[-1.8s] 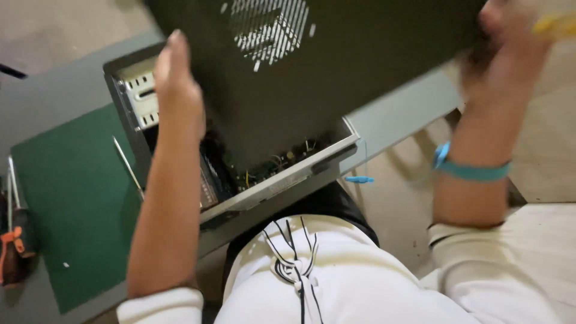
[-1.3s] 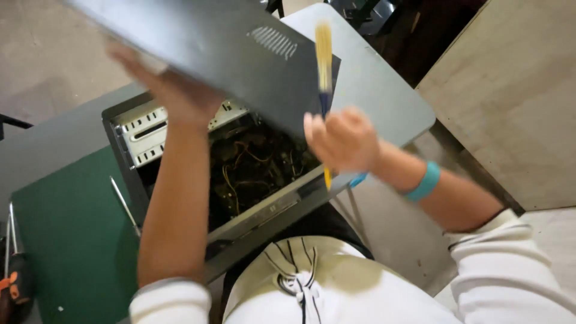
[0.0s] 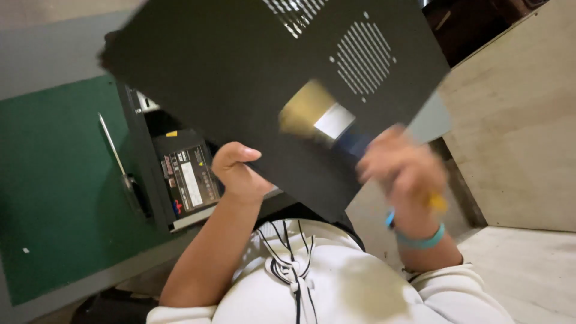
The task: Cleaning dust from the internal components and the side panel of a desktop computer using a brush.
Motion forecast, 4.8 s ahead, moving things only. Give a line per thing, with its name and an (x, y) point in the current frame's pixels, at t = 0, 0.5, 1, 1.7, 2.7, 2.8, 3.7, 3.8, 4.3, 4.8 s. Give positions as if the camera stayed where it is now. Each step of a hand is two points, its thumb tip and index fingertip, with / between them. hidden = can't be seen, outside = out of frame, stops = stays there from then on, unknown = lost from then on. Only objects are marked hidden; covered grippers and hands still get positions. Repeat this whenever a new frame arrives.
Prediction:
black vented computer side panel: (275, 72) (296, 101) (297, 99) (299, 102) (293, 95) (286, 102) (292, 108) stops
paintbrush with blue and yellow handle: (358, 146) (371, 100) (302, 101) (332, 85) (341, 182) (402, 146) (423, 145) (398, 180) (385, 173) (397, 171)
left hand: (251, 160)/(268, 112) (267, 178)/(272, 138) (266, 162)/(270, 155) (265, 172)/(277, 142) (258, 165)/(260, 168) (261, 168)/(264, 163) (260, 160)/(262, 153) (259, 160)/(261, 151) (260, 163)/(262, 146) (255, 159)/(259, 150)
right hand: (413, 183)/(377, 185) (390, 107)/(361, 131) (328, 108)/(311, 119) (361, 88)/(336, 104) (382, 176)/(367, 189) (439, 138)/(421, 146) (449, 140)/(427, 150) (437, 175)/(419, 189) (426, 163)/(389, 182) (436, 158)/(407, 174)

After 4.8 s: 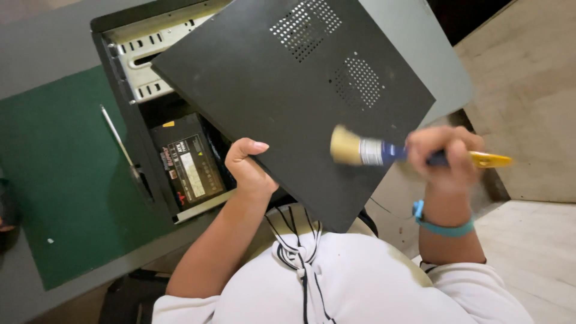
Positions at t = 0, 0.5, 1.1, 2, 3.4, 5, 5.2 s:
black vented computer side panel: (297, 90) (301, 90) (304, 91) (299, 81) (213, 48) (345, 11) (317, 32)
paintbrush with blue and yellow handle: (412, 155) (453, 132) (386, 41) outside (434, 98) (371, 81) (329, 123)
left hand: (260, 147)/(263, 137) (261, 145)/(263, 139) (265, 140)/(266, 137) (270, 152)/(273, 127) (179, 167)/(183, 156) outside (247, 69)/(238, 35)
right hand: (456, 140)/(423, 157) (491, 107)/(453, 122) (393, 24)/(376, 51) outside (463, 122)/(442, 128) (357, 85)/(368, 75) (320, 145)/(320, 141)

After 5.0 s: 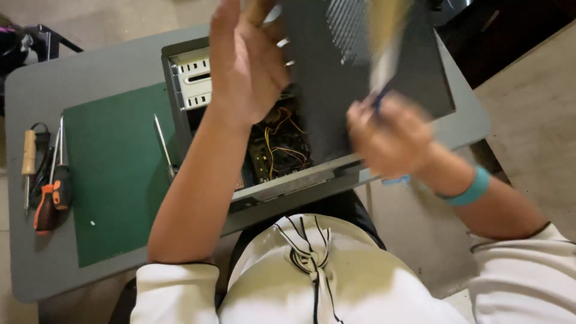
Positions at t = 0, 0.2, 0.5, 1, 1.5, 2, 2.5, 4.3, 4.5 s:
black vented computer side panel: (356, 45) (335, 61) (330, 60) (334, 62) (294, 59) (271, 53) (252, 42) hidden hidden
paintbrush with blue and yellow handle: (378, 101) (341, 134) (389, 63) (411, 32) (351, 102) (405, 46) (381, 78) (472, 180) (434, 140)
left hand: (249, 16)/(289, 5) (278, 87)/(273, 62) (257, 94)/(253, 75) (253, 77)/(244, 56) (207, 80)/(201, 39) (194, 97)/(181, 57) (179, 109)/(166, 98) unknown
right hand: (366, 104)/(376, 96) (332, 153)/(333, 149) (395, 90)/(384, 76) (346, 49)/(358, 19) (329, 131)/(337, 80) (399, 69)/(388, 66) (384, 90)/(374, 86) (481, 156)/(470, 150) (442, 106)/(410, 112)

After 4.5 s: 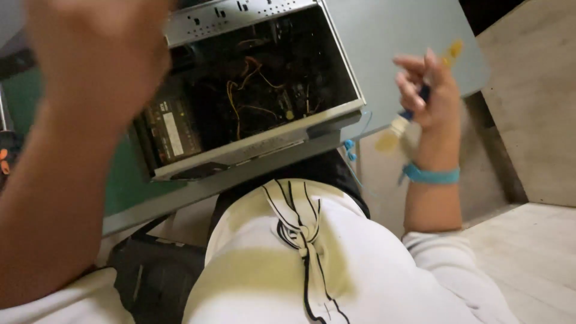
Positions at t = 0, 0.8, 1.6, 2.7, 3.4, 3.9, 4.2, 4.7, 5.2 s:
black vented computer side panel: hidden (225, 49) (226, 52) (220, 58) (221, 56) (196, 60) stops
paintbrush with blue and yellow handle: (420, 97) (379, 74) (386, 74) (383, 115) (380, 115) (247, 126) (315, 100) (286, 139) (353, 129)
left hand: (165, 3)/(173, 22) (273, 144)/(283, 128) (264, 139)/(278, 129) (198, 185)/(144, 140) (200, 180)/(155, 146) (179, 154)/(160, 121) (168, 158)/(166, 134) (180, 172)/(167, 141) (174, 176)/(160, 150)
right hand: (433, 55)/(397, 63) (352, 66)/(349, 46) (347, 67)/(362, 38) (360, 124)/(361, 86) (348, 125)/(359, 89) (254, 130)/(263, 147) (317, 122)/(303, 116) (308, 148)/(304, 163) (338, 169)/(366, 154)

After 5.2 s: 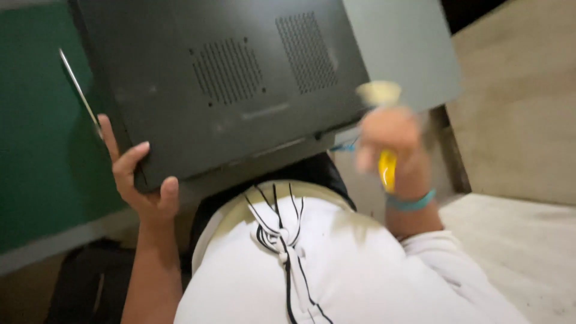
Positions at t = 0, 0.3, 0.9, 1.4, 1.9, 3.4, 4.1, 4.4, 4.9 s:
paintbrush with blue and yellow handle: (384, 135) (375, 155) (357, 181) (356, 175) (330, 173) (368, 172) outside outside outside
left hand: (170, 181)/(150, 149) (168, 185)/(147, 152) (168, 180)/(149, 146) (170, 181)/(149, 146) (170, 180)/(150, 142) (138, 169)/(140, 152) (232, 23)/outside (231, 19)/outside (230, 22)/outside
right hand: (376, 178)/(390, 160) (392, 214)/(390, 185) (362, 203)/(371, 198) (359, 174)/(352, 169) (327, 177)/(330, 184) (393, 186)/(378, 188) outside (270, 11)/outside (271, 6)/outside

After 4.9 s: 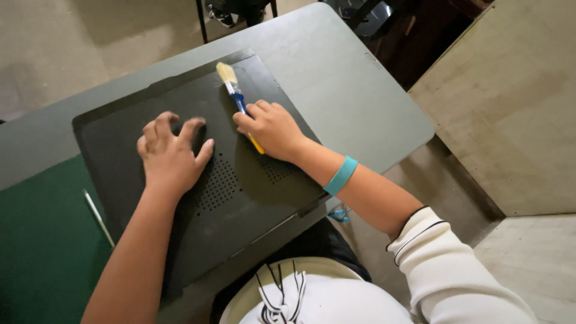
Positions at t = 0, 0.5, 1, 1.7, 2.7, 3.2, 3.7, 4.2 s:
paintbrush with blue and yellow handle: (242, 108) (244, 83) (253, 90) (261, 95) (289, 214) (247, 249) (313, 179) (300, 176)
left hand: (210, 146)/(194, 123) (191, 135)/(191, 127) (187, 131)/(184, 146) (180, 128)/(179, 121) (153, 119)/(99, 96) (154, 124)/(157, 150) (176, 132)/(174, 157) (150, 142)/(147, 138)
right hand: (239, 125)/(242, 119) (239, 122)/(239, 117) (242, 120)/(254, 123) (256, 102)/(254, 102) (292, 214)/(307, 228) (232, 284)/(259, 267) (291, 170)/(308, 192) (290, 182)/(290, 183)

